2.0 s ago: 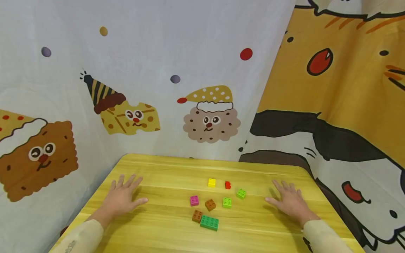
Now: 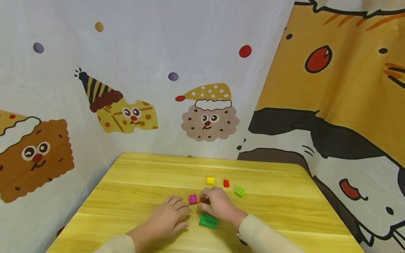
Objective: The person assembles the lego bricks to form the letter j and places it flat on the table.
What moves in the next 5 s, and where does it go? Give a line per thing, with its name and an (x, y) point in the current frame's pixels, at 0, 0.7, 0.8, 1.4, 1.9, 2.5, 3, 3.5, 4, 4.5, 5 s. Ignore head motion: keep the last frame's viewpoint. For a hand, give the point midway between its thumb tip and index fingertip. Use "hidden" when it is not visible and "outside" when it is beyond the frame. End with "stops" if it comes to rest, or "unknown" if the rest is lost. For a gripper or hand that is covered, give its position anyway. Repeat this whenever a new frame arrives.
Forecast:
long dark green lego brick: (208, 221) (203, 212) stops
brown square lego brick: (203, 201) (215, 200) (213, 203) (211, 208) stops
left hand: (191, 220) (201, 228) (200, 227) (199, 228) (200, 227) (199, 227) (200, 225) (201, 200) (198, 199) (191, 199) (201, 209)
right hand: (200, 204) (211, 202) (211, 206) (208, 213) (206, 211) (208, 208) stops

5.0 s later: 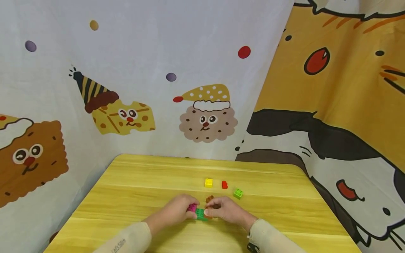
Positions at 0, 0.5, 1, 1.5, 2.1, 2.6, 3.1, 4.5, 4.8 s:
right hand: (206, 210) (207, 210) (207, 211) (210, 211) (210, 211) (210, 211) (210, 211) (225, 207) (228, 209)

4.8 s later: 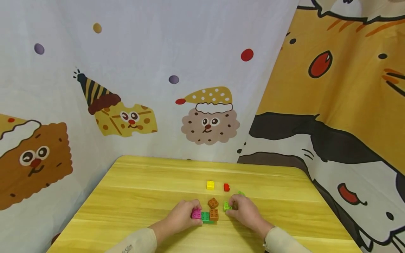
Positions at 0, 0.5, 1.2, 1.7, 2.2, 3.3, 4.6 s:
lime green square lego brick: (227, 206) (229, 206) (224, 202) (215, 211) stops
right hand: (229, 211) (229, 208) (223, 204) (214, 213) stops

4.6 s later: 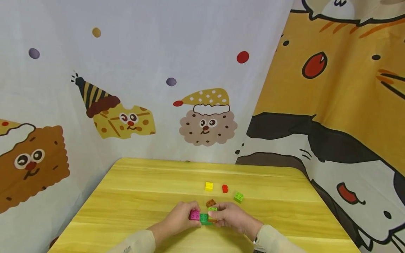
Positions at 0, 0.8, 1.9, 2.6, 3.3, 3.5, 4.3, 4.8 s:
brown square lego brick: (211, 203) (211, 203) (213, 203) (219, 197) (213, 208) stops
right hand: (211, 213) (210, 212) (217, 209) (222, 201) (214, 208) (213, 205) stops

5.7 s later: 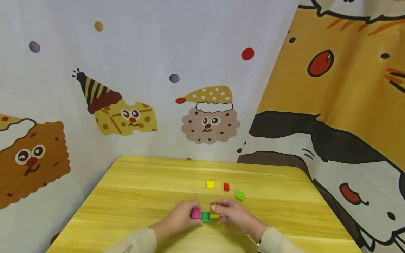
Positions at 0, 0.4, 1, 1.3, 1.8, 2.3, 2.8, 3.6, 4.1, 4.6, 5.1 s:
lime green square lego brick: (240, 196) (240, 196) (240, 196) (240, 196) (240, 196) (237, 196) (225, 198) (216, 204) stops
right hand: (214, 206) (214, 205) (247, 208) (247, 216) (246, 210) (238, 198) (225, 200) (215, 209) (219, 198) stops

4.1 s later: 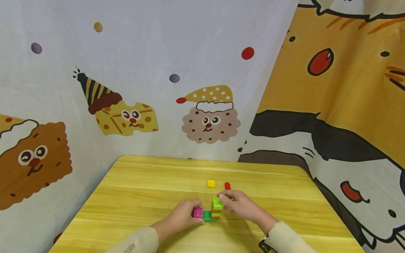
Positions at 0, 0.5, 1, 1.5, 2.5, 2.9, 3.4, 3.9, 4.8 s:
right hand: (220, 197) (222, 200) (219, 199) (216, 199) (214, 201) (215, 201) (216, 200) (219, 202) (232, 188)

